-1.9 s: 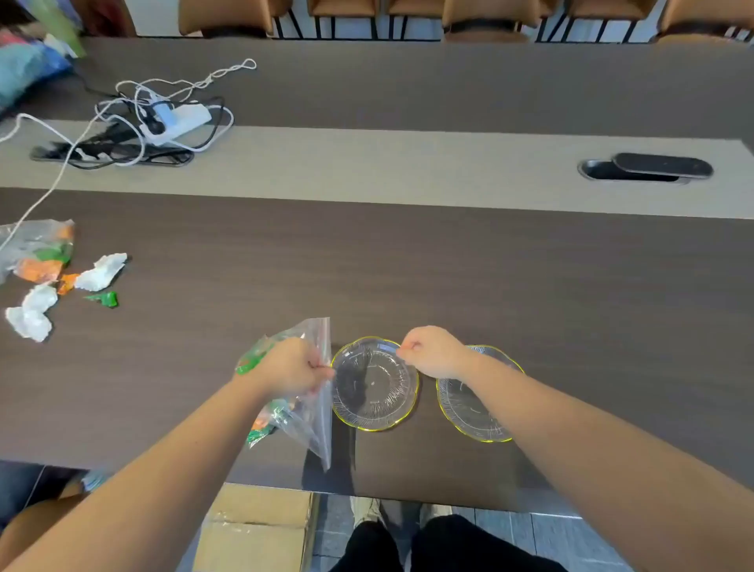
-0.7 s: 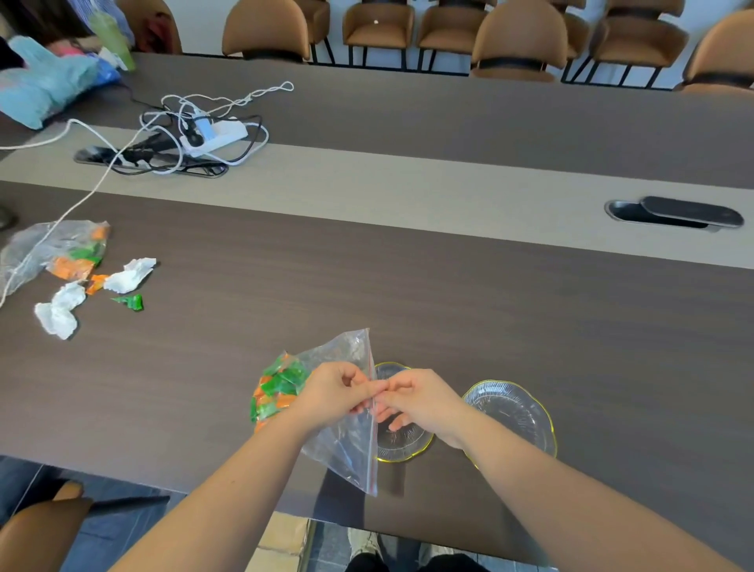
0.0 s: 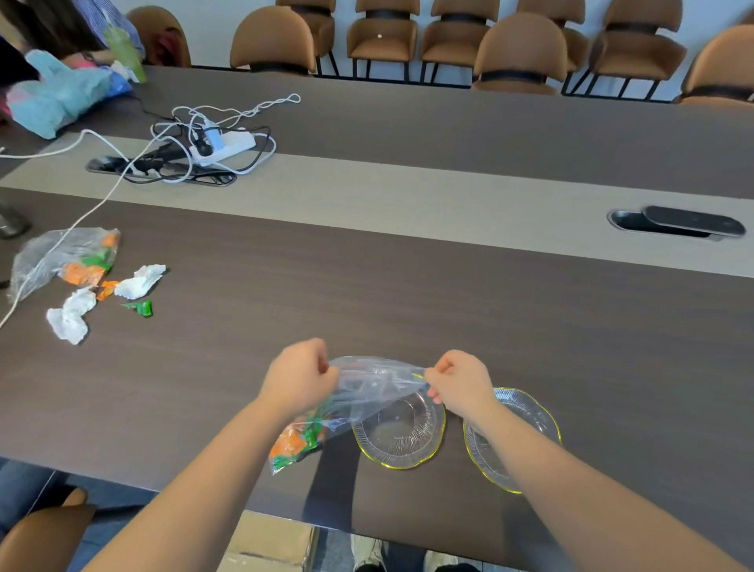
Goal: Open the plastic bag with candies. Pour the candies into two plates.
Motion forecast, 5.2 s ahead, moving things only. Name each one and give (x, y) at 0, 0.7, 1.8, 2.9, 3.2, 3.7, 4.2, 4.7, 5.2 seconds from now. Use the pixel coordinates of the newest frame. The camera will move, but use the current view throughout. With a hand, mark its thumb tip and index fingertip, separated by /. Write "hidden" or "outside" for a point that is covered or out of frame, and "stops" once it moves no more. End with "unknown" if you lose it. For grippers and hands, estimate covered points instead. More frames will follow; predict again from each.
clear plastic candy bag: (342, 401) (331, 360) (424, 355) (445, 397) (440, 395) (454, 376) (477, 370) (520, 379) (594, 408)
left hand: (328, 363)/(321, 369) (300, 291)/(304, 299) (355, 280)/(368, 278) (372, 380)/(379, 376) (372, 390)/(372, 373) (369, 384)/(374, 375) (393, 356)/(395, 347) (434, 335)/(441, 325) (500, 382)/(499, 375)
right hand: (431, 375)/(435, 378) (421, 332)/(414, 348) (505, 347)/(454, 367) (473, 355)/(490, 340) (465, 345)/(471, 322) (498, 337)/(502, 318) (539, 341)/(546, 330) (583, 362)/(585, 354) (655, 382)/(661, 365)

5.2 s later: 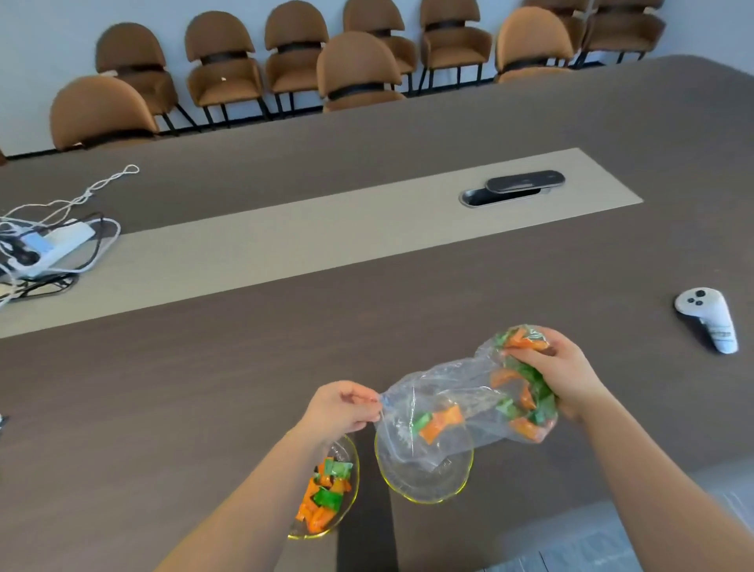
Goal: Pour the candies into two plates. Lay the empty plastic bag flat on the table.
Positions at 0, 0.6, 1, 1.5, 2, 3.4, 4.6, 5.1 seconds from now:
clear plastic candy bag: (465, 399) (455, 411) (449, 431) (444, 423) (441, 425) (438, 403) (81, 402) (121, 448)
left hand: (381, 408)/(379, 401) (383, 418)/(384, 415) (430, 424)/(411, 365) (427, 358)/(433, 358) (427, 370)/(433, 369) (373, 323)/(381, 337) (30, 332)/(39, 353) (85, 380)/(87, 403)
right hand: (505, 354)/(508, 335) (462, 358)/(459, 334) (439, 376)/(434, 353) (444, 398)/(436, 354) (488, 389)/(481, 389) (473, 348)/(473, 352) (188, 330)/(189, 332) (205, 369)/(204, 373)

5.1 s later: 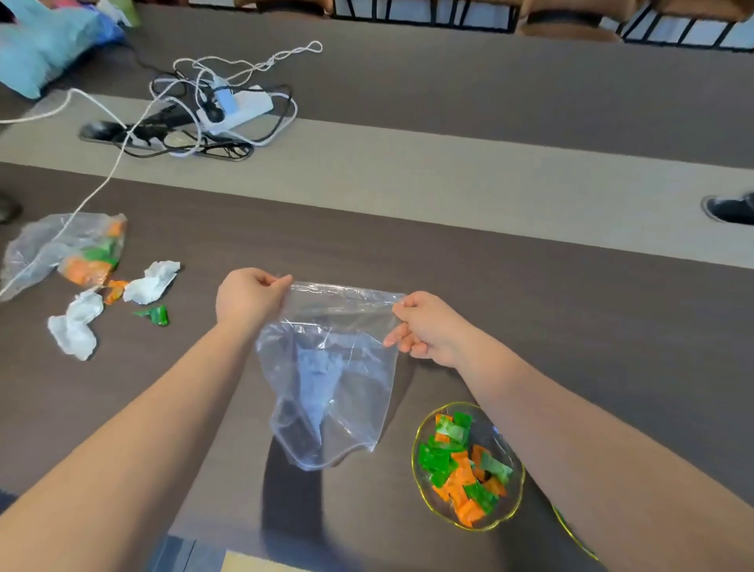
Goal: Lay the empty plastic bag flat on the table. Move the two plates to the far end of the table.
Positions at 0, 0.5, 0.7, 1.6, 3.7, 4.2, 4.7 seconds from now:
clear plastic candy bag: (330, 368) (314, 421) (313, 422) (377, 334) stops
gold-rimmed glass plate: (468, 465) (468, 465) (468, 465) (468, 465) (441, 198) (452, 192) (465, 183)
gold-rimmed glass plate: (595, 509) (595, 509) (595, 509) (595, 509) (535, 208) (544, 203) (554, 197)
left hand: (288, 272)/(284, 296) (293, 353)/(283, 342) (290, 356)/(278, 339) (439, 417)/(438, 410) (428, 220)/(419, 215) unknown
right hand: (401, 308)/(402, 314) (397, 346)/(390, 341) (396, 339)/(390, 331) (628, 419)/(606, 406) (549, 238)/(549, 230) unknown

